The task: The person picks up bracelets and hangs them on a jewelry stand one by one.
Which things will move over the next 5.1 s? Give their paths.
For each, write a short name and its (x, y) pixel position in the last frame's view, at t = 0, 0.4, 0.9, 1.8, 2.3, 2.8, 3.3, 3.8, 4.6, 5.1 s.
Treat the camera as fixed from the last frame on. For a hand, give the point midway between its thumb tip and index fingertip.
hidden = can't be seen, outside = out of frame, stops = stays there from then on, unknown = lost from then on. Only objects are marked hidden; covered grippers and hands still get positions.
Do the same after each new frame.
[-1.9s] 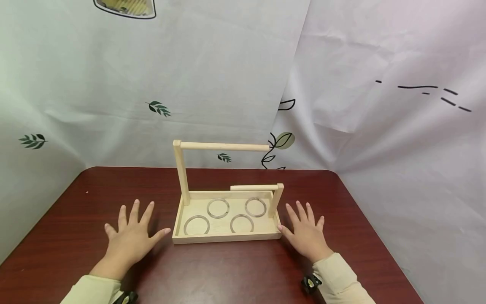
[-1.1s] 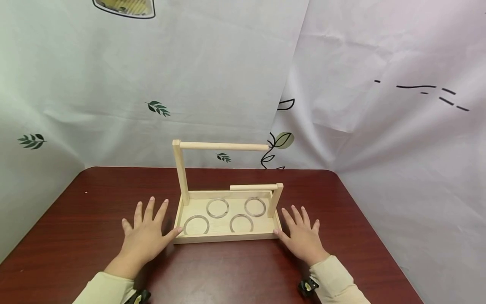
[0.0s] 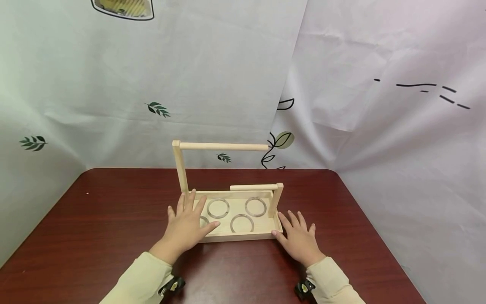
left hand: (207, 210) (219, 205) (228, 203) (244, 204) (253, 205) (257, 207) (259, 208) (260, 211) (258, 215) (258, 216)

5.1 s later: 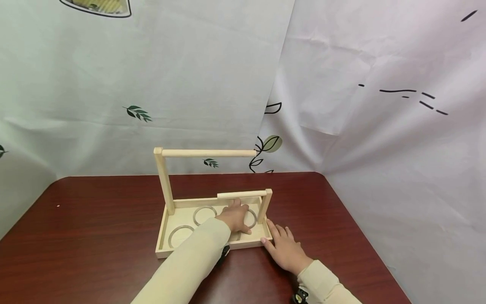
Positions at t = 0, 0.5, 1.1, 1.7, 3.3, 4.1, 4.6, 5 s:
translucent pale purple bangle: (246, 218) (246, 220) (245, 217) (242, 210) (213, 203) (205, 199) (205, 199) (209, 196)
left hand: (247, 223) (246, 225) (244, 221) (240, 214) (212, 205) (204, 200) (205, 200) (206, 195)

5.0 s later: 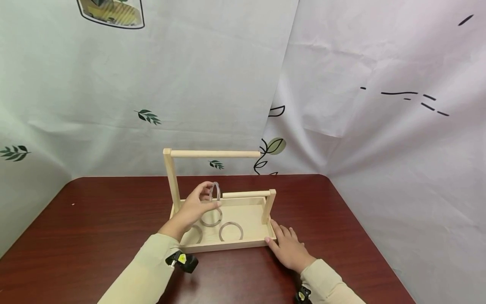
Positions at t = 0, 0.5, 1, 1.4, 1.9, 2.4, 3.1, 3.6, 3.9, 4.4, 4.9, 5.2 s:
translucent pale purple bangle: (215, 194) (221, 193) (227, 193) (231, 194) (235, 194) (242, 195) (251, 195) (257, 195) (258, 195) (263, 195) stops
left hand: (212, 195) (217, 194) (223, 194) (227, 194) (232, 195) (239, 197) (249, 196) (255, 196) (257, 195) (261, 197) stops

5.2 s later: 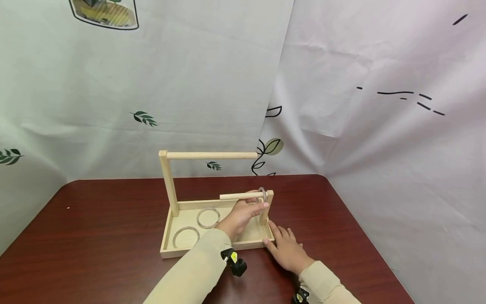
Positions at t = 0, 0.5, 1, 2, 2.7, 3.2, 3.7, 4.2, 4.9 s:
left hand: (260, 199) (261, 199) (262, 199) (256, 201) (248, 211) (237, 216) (228, 222) (224, 228) (224, 232)

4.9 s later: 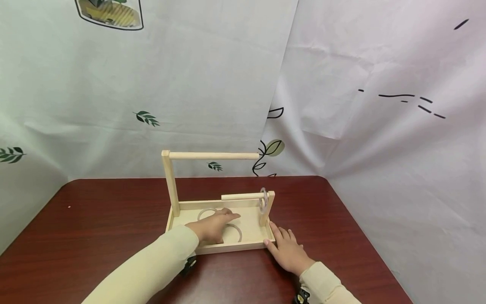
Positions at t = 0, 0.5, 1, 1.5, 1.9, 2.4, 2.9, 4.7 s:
translucent pale purple bangle: (230, 235) (230, 235) (230, 235) (231, 235) (233, 233) (234, 227) (229, 224) (212, 213)
left hand: (225, 232) (225, 234) (223, 239) (224, 241) (226, 240) (227, 233) (223, 229) (209, 219)

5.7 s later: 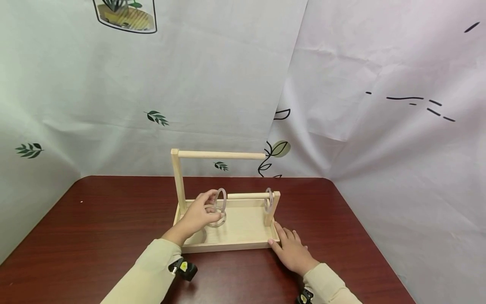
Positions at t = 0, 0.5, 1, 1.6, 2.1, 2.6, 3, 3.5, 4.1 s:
translucent pale purple bangle: (220, 201) (227, 197) (233, 195) (239, 196) (243, 197) stops
left hand: (216, 206) (224, 200) (229, 199) (237, 201) (240, 204) stops

